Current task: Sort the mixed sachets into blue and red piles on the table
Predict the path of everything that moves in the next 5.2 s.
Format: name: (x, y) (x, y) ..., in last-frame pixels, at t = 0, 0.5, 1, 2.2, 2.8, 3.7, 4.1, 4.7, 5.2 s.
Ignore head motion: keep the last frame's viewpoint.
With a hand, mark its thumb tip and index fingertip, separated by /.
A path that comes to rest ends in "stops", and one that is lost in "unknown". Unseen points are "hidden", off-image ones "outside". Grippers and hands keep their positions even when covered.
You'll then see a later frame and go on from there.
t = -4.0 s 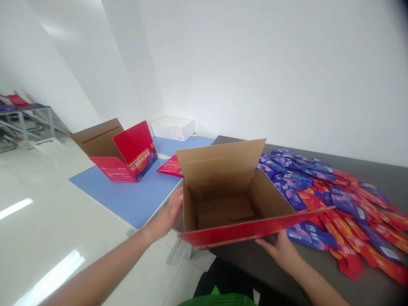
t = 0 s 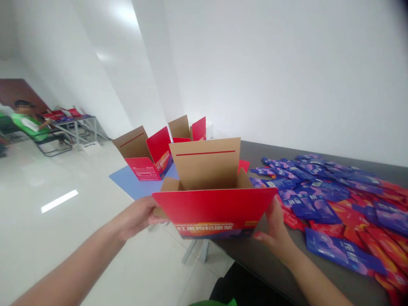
red cardboard box: (210, 196) (153, 182) (160, 165) stops
red cardboard box: (244, 167) (244, 167) (244, 167) hidden (263, 210) (224, 156) (220, 152) (213, 146) (207, 142)
pile of blue and red sachets: (338, 204) (338, 204) (338, 204) (338, 204) (338, 204) (338, 204) (338, 204) (338, 204) (376, 207)
left hand: (172, 201)/(176, 196) (119, 204)/(121, 196) (138, 187)/(131, 184) unknown
right hand: (255, 234)/(267, 194) (247, 234)/(252, 197) (243, 192)/(244, 190) unknown

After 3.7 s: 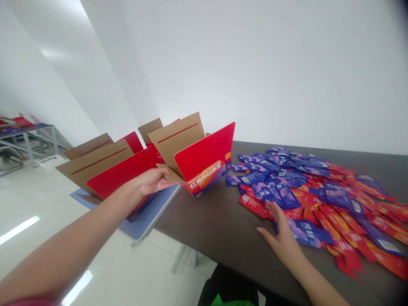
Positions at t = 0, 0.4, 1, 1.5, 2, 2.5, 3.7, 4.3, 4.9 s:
red cardboard box: (196, 159) (192, 156) (185, 151) (179, 146) stops
brown cloth: hidden hidden outside outside outside outside (356, 255) (349, 247) (396, 262)
pile of blue and red sachets: (312, 197) (312, 197) (312, 197) (309, 190) (315, 188) (329, 190) stops
blue sachet: (307, 232) (307, 232) (307, 232) (307, 232) (307, 232) (294, 219) hidden (266, 219) (262, 221)
right hand: (258, 224)/(272, 202) (255, 230)/(260, 207) (255, 230)/(260, 207) (311, 234)/(316, 216) (287, 207)/(292, 193) outside (306, 264)/(309, 238) (342, 224)/(323, 217) (341, 268)/(361, 247)

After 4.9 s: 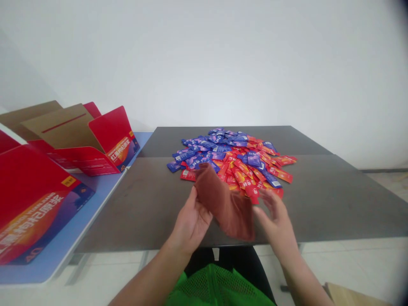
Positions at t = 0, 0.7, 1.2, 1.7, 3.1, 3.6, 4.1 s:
brown cloth: (224, 204) (249, 207) (258, 205) (220, 199) (243, 172) (245, 171) (208, 189)
blue sachet: (202, 197) (203, 199) (206, 195) hidden (155, 195) stops
blue sachet: hidden (175, 166) (175, 166) (175, 166) (176, 161) (173, 175) hidden
left hand: (198, 187)/(210, 184) (204, 203)/(192, 190) (207, 206)/(202, 199) unknown
right hand: (249, 211)/(260, 192) (263, 204)/(264, 195) (270, 207)/(277, 195) (232, 208)/(226, 196) (263, 156)/(249, 153) (264, 159)/(249, 156) (210, 209)/(209, 190)

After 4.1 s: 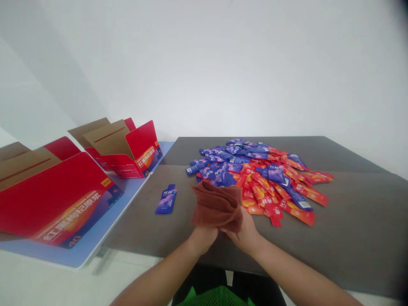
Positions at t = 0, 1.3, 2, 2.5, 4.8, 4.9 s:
brown cloth: (217, 207) (239, 206) (229, 201) (239, 227) (236, 210) (246, 208)
blue sachet: (195, 167) (199, 166) (211, 176) (225, 189) (183, 185) (183, 185)
left hand: (225, 213)/(226, 200) (197, 169)/(196, 166) (228, 205)/(232, 204) (214, 199)/(219, 191) (197, 172)/(205, 175) (198, 174)/(203, 179)
right hand: (222, 224)/(223, 204) (265, 180)/(252, 181) (224, 215)/(223, 205) (243, 190)/(231, 191) (247, 192)/(235, 195) (264, 188)/(251, 187)

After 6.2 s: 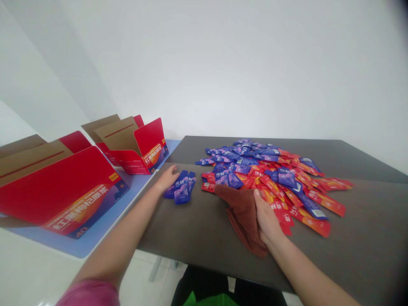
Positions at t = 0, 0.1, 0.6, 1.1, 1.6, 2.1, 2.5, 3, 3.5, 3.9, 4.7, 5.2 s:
brown cloth: (244, 216) (244, 215) (258, 210) (241, 197) (248, 226) (248, 222) (260, 210) (265, 205) (241, 194) (257, 222) (255, 221) (245, 228)
blue sachet: hidden hidden (222, 175) (227, 184) (233, 199) (182, 194) (185, 197) (185, 197) (185, 197) (185, 197) hidden hidden
blue sachet: hidden hidden hidden hidden hidden hidden (231, 178) (231, 180) (237, 185) (246, 191) (184, 184) (177, 187)
left hand: (181, 174)/(181, 166) (182, 173)/(182, 164) (227, 188)/(214, 174) (236, 202)/(233, 189) (232, 206)/(231, 197) (188, 201)/(185, 188) (212, 197)/(212, 184) (231, 180)/(232, 183) (241, 197)/(243, 195) (242, 198)/(245, 200) (184, 184)/(178, 181) (237, 224)/(230, 190)
right hand: (256, 192)/(246, 192) (256, 191)/(246, 192) (285, 185)/(269, 189) (243, 210)/(237, 208) (253, 191)/(242, 191) (262, 189)/(252, 195) (291, 186)/(272, 188) (298, 184)/(277, 185) (233, 207)/(234, 208) (267, 184)/(255, 184) (263, 187)/(252, 198) (242, 200)/(232, 205)

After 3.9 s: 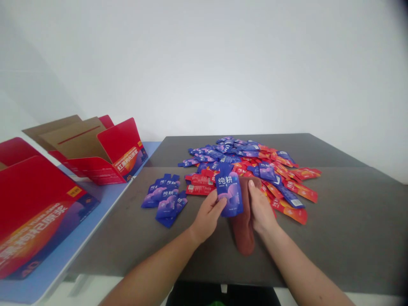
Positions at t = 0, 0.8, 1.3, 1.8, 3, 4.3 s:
brown cloth: (243, 221) (241, 220) (231, 230) (214, 245) (214, 247) (237, 210)
pile of blue and red sachets: (251, 173) (251, 173) (251, 173) (253, 171) (275, 175) (275, 175)
blue sachet: (229, 192) (165, 190) (155, 196) hidden hidden hidden
left hand: (226, 199)/(229, 200) (166, 190)/(159, 187) (224, 226)/(214, 192) (196, 247)/(201, 219) (195, 246)/(199, 219) (200, 165)/(202, 163)
right hand: (250, 181)/(239, 182) (247, 185)/(237, 197) (226, 201)/(218, 207) (198, 192)/(195, 179) (193, 195)/(189, 183) (243, 187)/(234, 187)

